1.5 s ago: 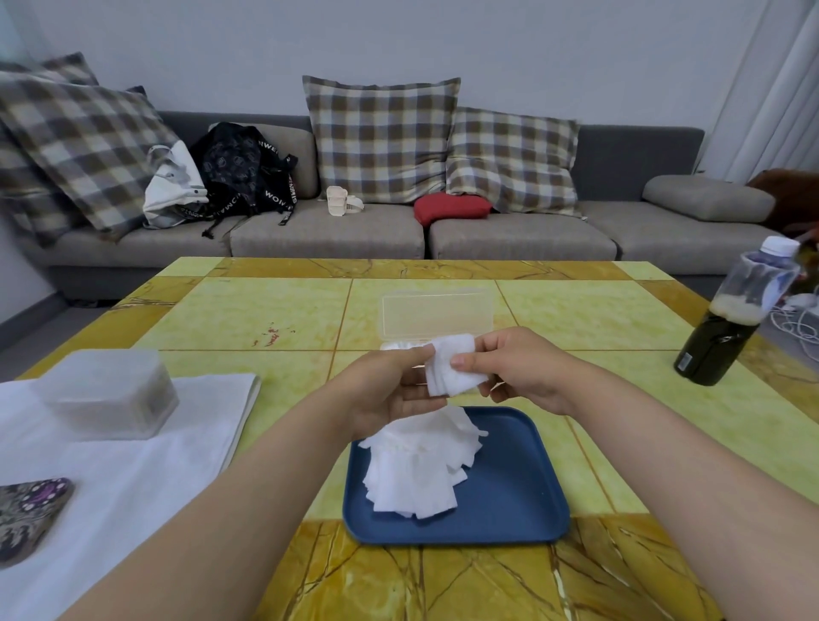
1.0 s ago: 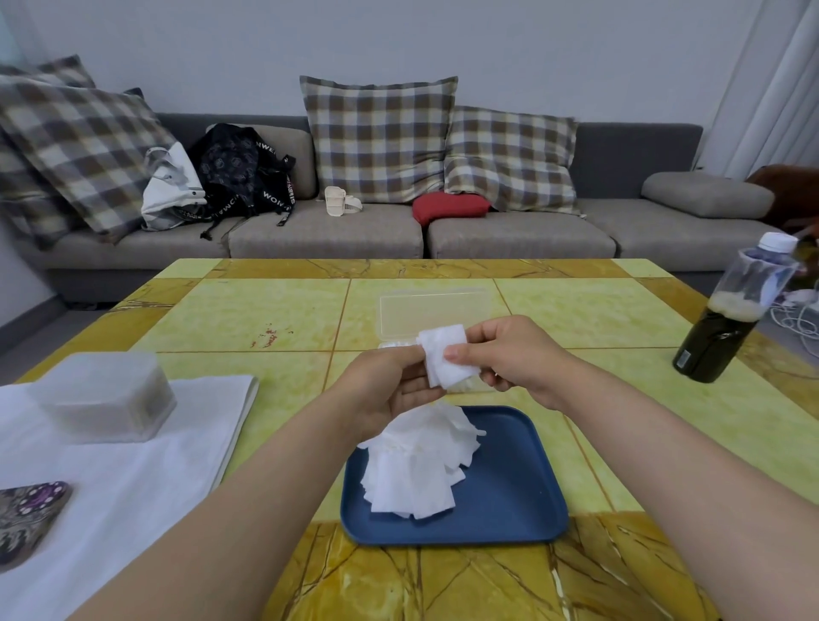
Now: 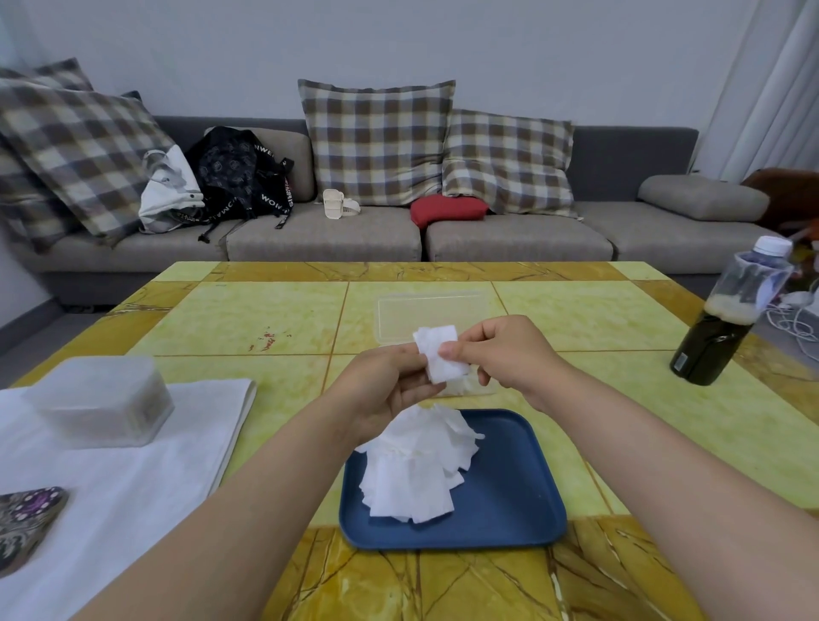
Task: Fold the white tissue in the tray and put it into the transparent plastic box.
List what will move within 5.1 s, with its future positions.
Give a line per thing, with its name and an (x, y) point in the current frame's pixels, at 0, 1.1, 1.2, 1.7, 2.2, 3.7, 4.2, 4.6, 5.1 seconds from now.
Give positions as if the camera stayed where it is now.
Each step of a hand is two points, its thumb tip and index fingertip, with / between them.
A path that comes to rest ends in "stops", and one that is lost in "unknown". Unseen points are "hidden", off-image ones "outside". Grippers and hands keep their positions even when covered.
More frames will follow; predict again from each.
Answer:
stack of white tissues: (440, 353) (438, 371) (439, 372) (437, 365) (391, 355) (407, 346) (430, 343) (434, 342) (491, 320)
left hand: (425, 361)/(442, 356) (420, 366)/(424, 367) (432, 367)/(440, 367) (433, 359)/(438, 364) (387, 351)/(387, 355) (401, 349)/(405, 356) (416, 344)/(431, 348) (430, 343)/(435, 347) (443, 325)/(442, 319)
right hand: (440, 346)/(456, 354) (454, 353)/(433, 343) (444, 358)/(432, 336) (436, 349)/(439, 327) (437, 438)/(418, 420) (452, 337)/(458, 337) (437, 334)/(445, 333) (441, 331)/(451, 336) (498, 322)/(499, 317)

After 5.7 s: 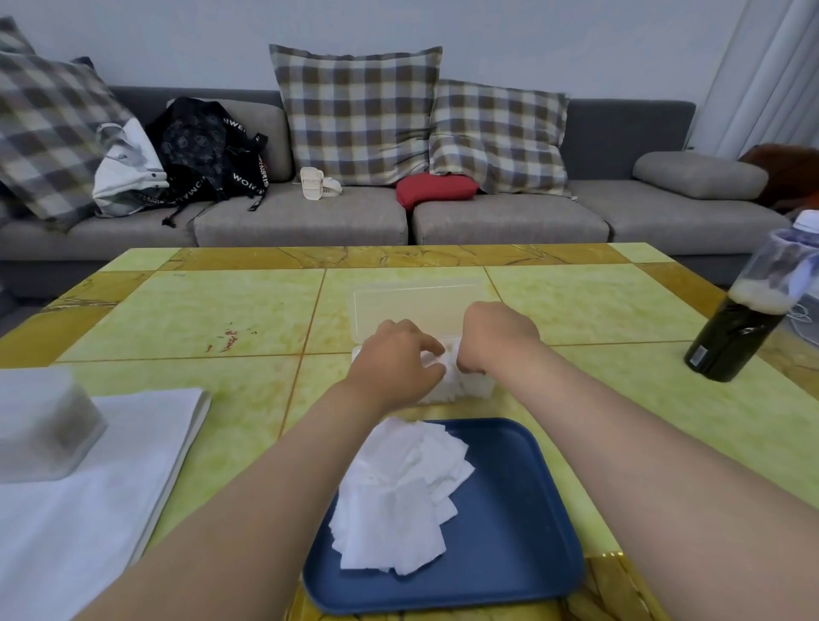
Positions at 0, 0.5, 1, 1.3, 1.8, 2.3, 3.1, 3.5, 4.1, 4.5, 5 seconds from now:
stack of white tissues: hidden hidden hidden hidden (429, 458) (430, 396) (425, 384) (421, 392) (410, 376) (424, 376) (429, 377)
left hand: (441, 359)/(443, 342) (452, 379)/(446, 335) (431, 370)/(432, 329) (390, 431)/(399, 392) (432, 485)/(441, 432) (418, 408)/(419, 394) (399, 391)/(398, 377) (419, 383)/(418, 382) (369, 374)/(378, 379) (395, 373)/(408, 377) (408, 371)/(423, 381)
right hand: (478, 352)/(476, 349) (487, 360)/(480, 374) (464, 364)/(449, 347) (403, 454)/(385, 405) (459, 471)/(409, 443) (447, 382)/(438, 397) (441, 386)/(436, 381) (433, 411)/(423, 376) (440, 379)/(431, 366) (434, 381)/(432, 369) (432, 366)/(434, 368)

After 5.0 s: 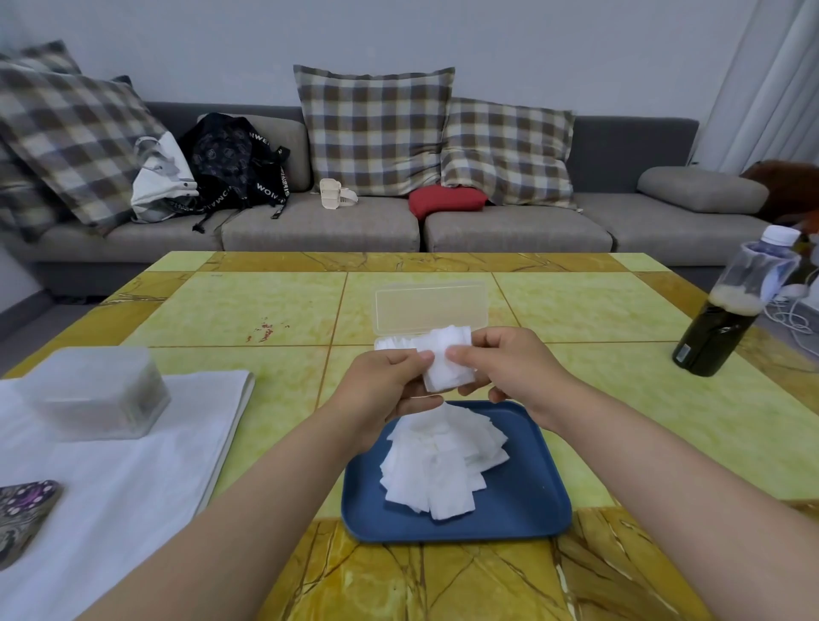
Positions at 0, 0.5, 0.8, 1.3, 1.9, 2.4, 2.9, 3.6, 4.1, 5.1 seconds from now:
stack of white tissues: (445, 359) (432, 362) (445, 361) (414, 359) (390, 355) (438, 365) (417, 365) (399, 362) (425, 377) (437, 372)
left hand: (428, 353)/(440, 362) (414, 356)/(424, 363) (423, 359)/(436, 367) (412, 364)/(415, 368) (385, 355)/(391, 359) (424, 361)/(439, 368) (405, 361)/(409, 372) (391, 360)/(394, 373) (418, 370)/(424, 380) (419, 362)/(425, 371)
right hand: (449, 349)/(450, 351) (471, 320)/(462, 323) (455, 342)/(456, 345) (455, 349)/(453, 346) (442, 368)/(438, 381) (447, 344)/(445, 347) (436, 361)/(438, 354) (453, 402)/(451, 392) (457, 384)/(458, 382) (453, 357)/(457, 357)

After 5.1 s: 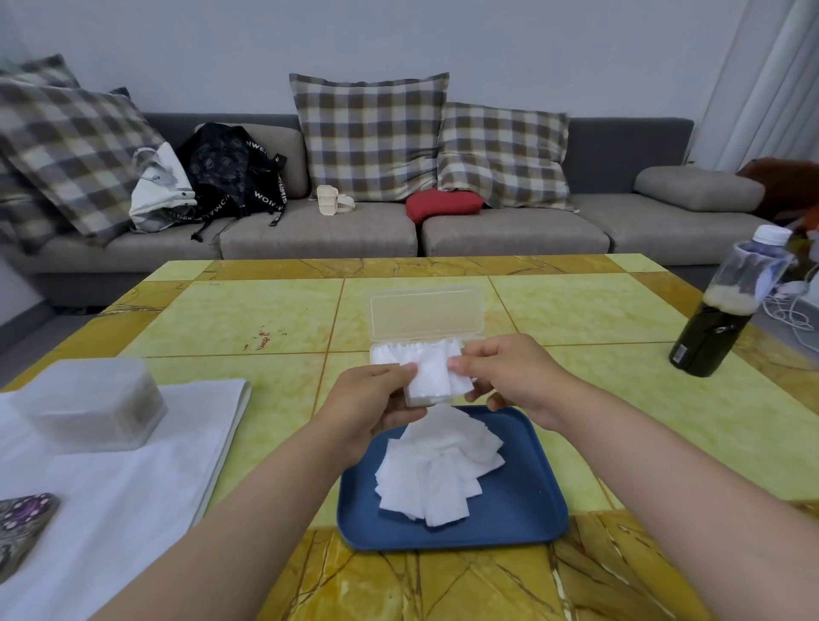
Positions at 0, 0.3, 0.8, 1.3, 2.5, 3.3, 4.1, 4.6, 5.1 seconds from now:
stack of white tissues: (431, 378) (416, 374) (439, 372) (385, 361) (437, 387) (393, 365) (419, 367) (425, 361) (430, 353)
left hand: (414, 369)/(420, 378) (404, 366)/(406, 372) (429, 355)/(438, 369) (384, 368)/(384, 368) (424, 380)/(437, 387) (391, 364)/(391, 370) (411, 368)/(416, 371) (409, 363)/(420, 366) (425, 356)/(433, 360)
right hand: (447, 363)/(451, 363) (457, 340)/(456, 339) (439, 357)/(449, 359) (461, 427)/(430, 414) (435, 364)/(433, 360) (425, 455)/(422, 428) (432, 357)/(432, 358) (438, 345)/(439, 348) (439, 344)/(440, 341)

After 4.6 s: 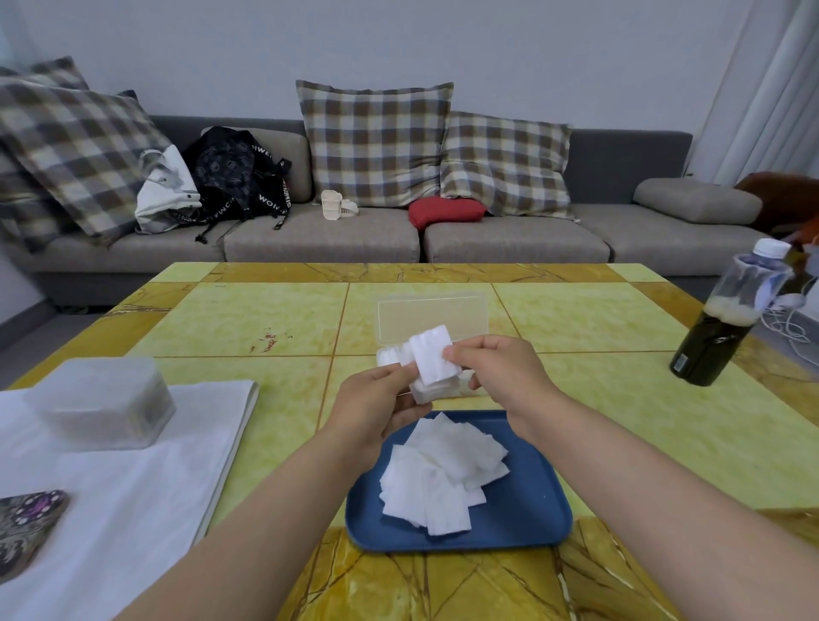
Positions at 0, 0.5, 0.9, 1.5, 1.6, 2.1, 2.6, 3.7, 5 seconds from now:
stack of white tissues: (434, 365) (439, 357) (492, 308) (475, 337) (477, 344) (470, 367) (479, 368) hidden hidden
left hand: (418, 367)/(427, 370) (434, 360)/(441, 365) (445, 323)/(442, 316) (455, 345)/(451, 364) (457, 352)/(458, 358) (463, 358)/(453, 351) (448, 383)/(441, 344) (428, 374)/(434, 359) (411, 395)/(410, 401)
right hand: (447, 350)/(447, 352) (447, 349)/(448, 346) (494, 308)/(493, 308) (482, 334)/(490, 342) (478, 340)/(495, 345) (482, 351)/(483, 348) (494, 353)/(478, 360) (470, 397)/(447, 399) (446, 498)/(433, 454)

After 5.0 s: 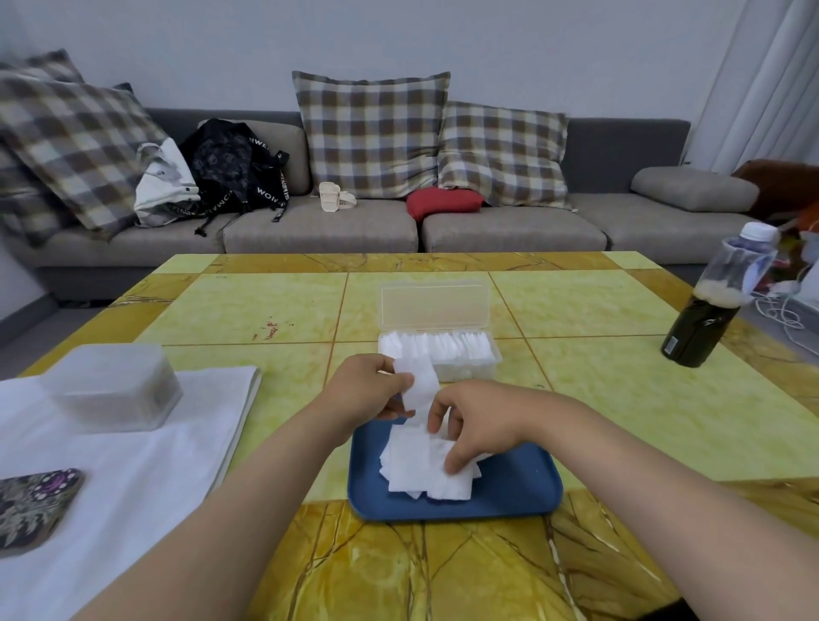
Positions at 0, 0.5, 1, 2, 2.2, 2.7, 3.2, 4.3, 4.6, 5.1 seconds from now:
stack of white tissues: (417, 387) (451, 390) (444, 383) (428, 378) (444, 379) (441, 372) (386, 350) (418, 393) (413, 388) (414, 381)
white tissue: hidden hidden hidden hidden hidden hidden hidden (460, 412) (453, 424) (478, 377)
left hand: (408, 376)/(408, 382) (441, 384)/(440, 394) (443, 359)/(446, 378) (417, 364)/(420, 378) (432, 369)/(437, 382) (440, 359)/(442, 370) (379, 352)/(382, 354) (415, 383)/(421, 384) (409, 379)/(413, 379) (399, 375)/(406, 380)
right hand: (442, 471)/(430, 431) (451, 370)/(436, 362) (436, 366)/(438, 348) (454, 363)/(439, 357) (449, 369)/(439, 347) (433, 367)/(435, 339) (400, 461)/(395, 419) (454, 411)/(456, 379) (447, 432)/(458, 412) (478, 367)/(474, 364)

